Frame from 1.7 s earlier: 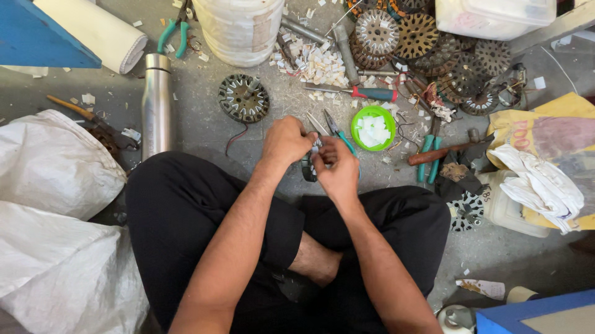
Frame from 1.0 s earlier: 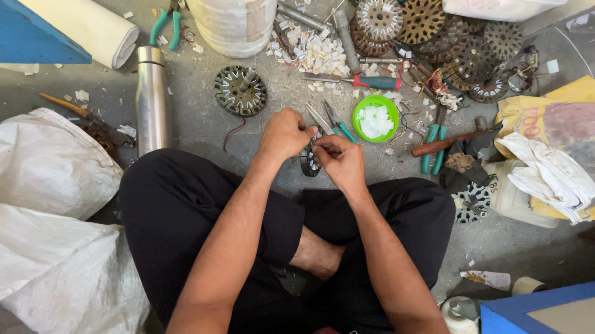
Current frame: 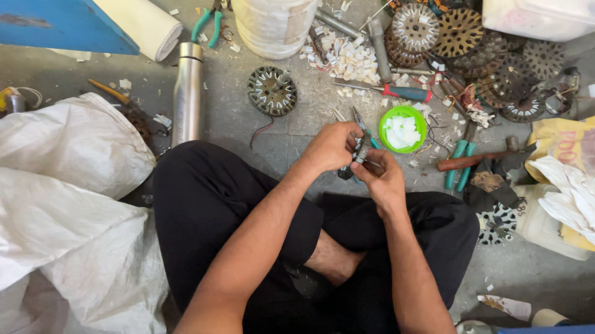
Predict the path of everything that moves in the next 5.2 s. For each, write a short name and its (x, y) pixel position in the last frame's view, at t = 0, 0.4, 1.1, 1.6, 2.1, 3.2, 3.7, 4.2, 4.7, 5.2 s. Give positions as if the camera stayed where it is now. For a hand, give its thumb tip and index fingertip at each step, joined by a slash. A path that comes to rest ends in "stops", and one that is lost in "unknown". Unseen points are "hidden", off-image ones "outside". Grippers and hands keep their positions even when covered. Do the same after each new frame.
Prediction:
metal stator with white slot liners: (353, 156) (357, 150) (345, 96) (331, 94) stops
dark metal stator with shaft: (496, 224) (496, 224) (496, 224) (517, 239) (534, 287) (350, 153) (357, 163) stops
small white insulation paper piece: hidden hidden hidden hidden hidden hidden (401, 130) (380, 147) (380, 136) (386, 141)
left hand: (352, 155)/(360, 135) (346, 149)/(338, 140) (343, 105)/(332, 80) (351, 110)/(353, 102) (385, 150)/(389, 136) (350, 135)/(335, 136) (360, 141)/(364, 124) (376, 146)/(376, 140) (369, 133)/(373, 130) (385, 142)/(384, 136)
right hand: (354, 165)/(365, 152) (375, 154)/(377, 144) (350, 127)/(365, 101) (501, 244)/(519, 241) (578, 305)/outside (393, 136)/(401, 123) (406, 129)/(411, 125) (391, 148)/(388, 144) (380, 150)/(390, 141) (391, 144)/(392, 139)

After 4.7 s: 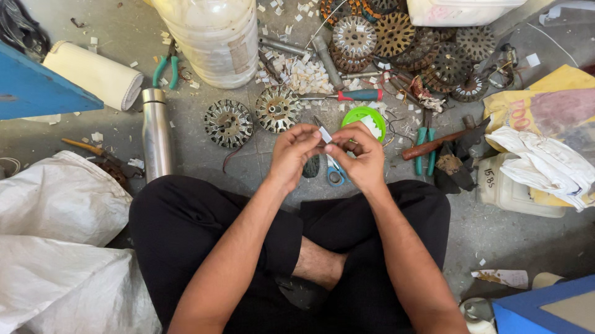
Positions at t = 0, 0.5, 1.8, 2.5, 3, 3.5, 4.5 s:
small white insulation paper piece: (325, 135) (332, 138) (316, 142) (306, 152) (298, 161) (298, 162) hidden
left hand: (316, 134)/(320, 131) (329, 140)/(326, 134) (298, 143)/(296, 133) (295, 149)/(292, 140) (289, 152)/(292, 139) (289, 153)/(291, 142) (289, 153)/(294, 129)
right hand: (328, 147)/(333, 137) (339, 140)/(338, 135) (320, 148)/(320, 137) (310, 157)/(310, 149) (307, 154)/(305, 151) stops

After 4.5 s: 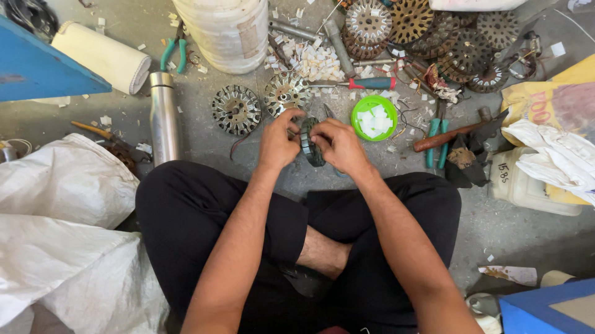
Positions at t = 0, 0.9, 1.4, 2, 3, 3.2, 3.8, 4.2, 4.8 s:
blue-handled scissors: (346, 153) (346, 153) (346, 153) (346, 153) (346, 153) (346, 153) (345, 140) (319, 159) (325, 158)
small white insulation paper piece: hidden (331, 134) (335, 129) (337, 129) (340, 136) (336, 126) (311, 97) (294, 98) (297, 96)
left hand: (297, 137)/(302, 113) (327, 130)/(329, 126) (328, 124)/(330, 122) (335, 129)/(333, 114) (340, 130)/(337, 128) (334, 120)/(332, 119) (310, 100)/(310, 85) (292, 105)/(290, 88) (297, 102)/(294, 88)
right hand: (315, 139)/(313, 134) (338, 130)/(338, 129) (347, 132)/(340, 129) (344, 132)/(344, 127) (344, 128)/(346, 124) (343, 125)/(350, 120) (355, 155)/(362, 142) (355, 198)/(332, 182) (336, 203)/(329, 189)

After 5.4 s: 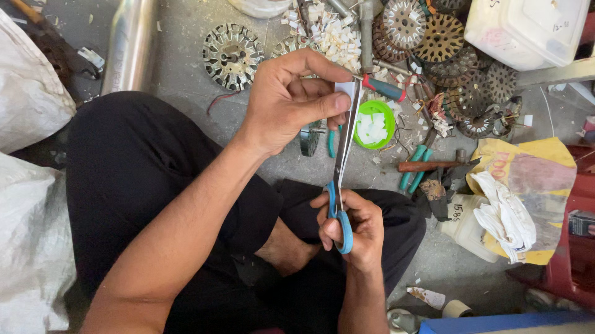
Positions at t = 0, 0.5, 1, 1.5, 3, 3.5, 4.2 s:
blue-handled scissors: (338, 176) (340, 177) (340, 180) (343, 168) (336, 155) stops
small white insulation paper piece: (344, 94) (343, 95) (344, 97) (341, 109) (355, 132) (365, 143) (364, 150)
left hand: (343, 100)/(345, 81) (340, 100)/(344, 81) (339, 102)/(345, 85) (336, 109)/(347, 91) (348, 126)/(349, 122) (356, 143)/(358, 134) (358, 151)/(362, 144)
right hand: (328, 224)/(318, 202) (331, 226)/(322, 207) (335, 229)/(323, 210) (323, 184)/(334, 177) (357, 138)/(373, 126) (364, 150)/(372, 141) (367, 151)/(371, 151)

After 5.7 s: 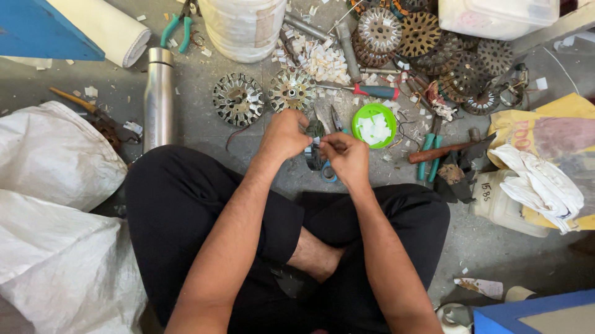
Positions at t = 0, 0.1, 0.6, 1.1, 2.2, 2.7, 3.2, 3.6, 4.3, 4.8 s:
small white insulation paper piece: hidden hidden hidden hidden (370, 123) (352, 137) (355, 135) (355, 140) (351, 143) (340, 128)
left hand: (309, 138)/(304, 124) (309, 138)/(304, 125) (307, 140)/(305, 125) (311, 137)/(307, 113) (329, 132)/(335, 113) (344, 134)/(345, 129) (348, 137)/(352, 115) (353, 146)/(354, 124) (348, 145)/(348, 136) (337, 125)/(337, 121)
right hand: (322, 144)/(322, 141) (321, 143)/(321, 141) (322, 145)/(321, 139) (363, 128)/(374, 120) (372, 120)/(375, 113) (367, 136)/(360, 139) (356, 140)/(363, 130) (357, 143)/(362, 129) (353, 142)/(359, 140) (343, 149)/(348, 141)

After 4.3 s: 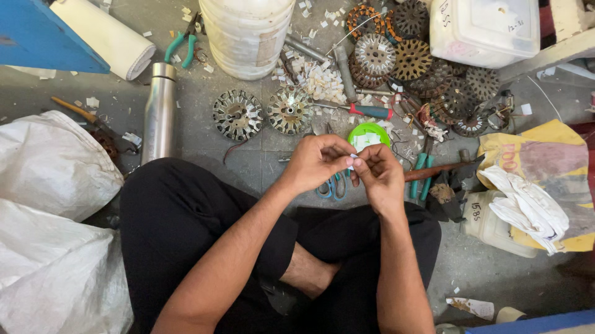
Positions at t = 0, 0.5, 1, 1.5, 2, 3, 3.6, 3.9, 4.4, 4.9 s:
blue-handled scissors: (330, 181) (330, 181) (334, 162) (336, 181) stops
small white insulation paper piece: (353, 160) (344, 144) (330, 125) (319, 116) (314, 115) stops
left hand: (351, 161)/(351, 153) (341, 142)/(340, 138) (330, 129)/(331, 116) (318, 122)/(317, 107) stops
right hand: (355, 159)/(361, 158) (345, 165)/(350, 158) (334, 181)/(343, 172) (353, 226)/(331, 212) (341, 226)/(332, 214) (341, 224)/(334, 216) (346, 224)/(339, 217) (349, 226)/(340, 218) (347, 224)/(340, 218) (354, 224)/(341, 217)

